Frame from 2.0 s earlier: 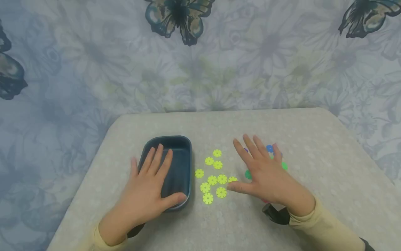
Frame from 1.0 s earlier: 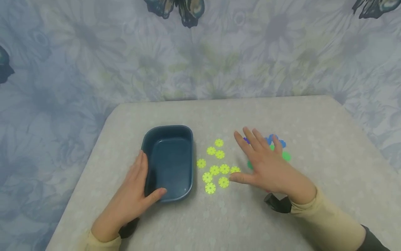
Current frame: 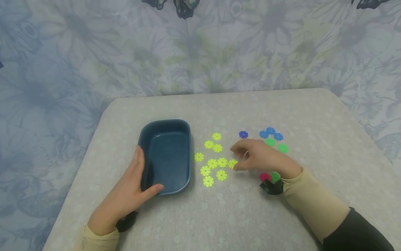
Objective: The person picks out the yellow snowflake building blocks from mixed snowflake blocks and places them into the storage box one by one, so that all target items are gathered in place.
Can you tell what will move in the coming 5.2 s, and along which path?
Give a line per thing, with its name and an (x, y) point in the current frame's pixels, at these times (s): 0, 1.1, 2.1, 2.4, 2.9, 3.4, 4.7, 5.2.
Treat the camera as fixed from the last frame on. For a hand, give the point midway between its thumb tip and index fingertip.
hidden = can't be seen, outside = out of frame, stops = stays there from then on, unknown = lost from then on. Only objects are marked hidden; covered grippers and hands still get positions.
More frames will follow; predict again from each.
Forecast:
yellow snowflake block: (232, 164) (232, 164) (232, 164) (232, 164) (232, 164) (232, 163) (173, 136) (151, 133)
right hand: (227, 160) (227, 166) (225, 165) (226, 165) (226, 165) (226, 165) (166, 138) (144, 133)

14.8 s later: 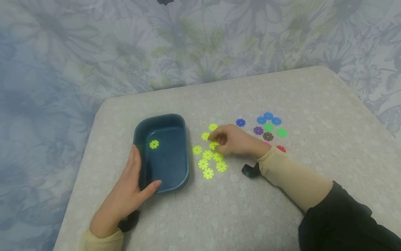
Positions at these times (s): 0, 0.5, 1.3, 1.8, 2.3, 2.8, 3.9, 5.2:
yellow snowflake block: (214, 145) (211, 124) (148, 126) (136, 138) (143, 151) (149, 156) (154, 158) (155, 156)
right hand: (208, 145) (207, 122) (145, 123) (132, 135) (138, 149) (143, 155) (148, 157) (160, 117)

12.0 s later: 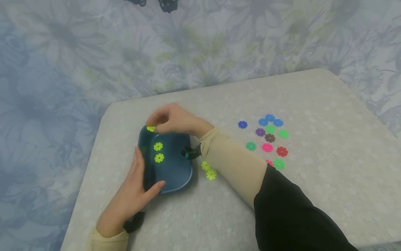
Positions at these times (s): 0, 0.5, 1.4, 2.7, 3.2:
yellow snowflake block: (151, 128) (140, 139) (152, 165) (159, 171) (161, 171)
right hand: (147, 128) (137, 138) (148, 164) (153, 169) (150, 166)

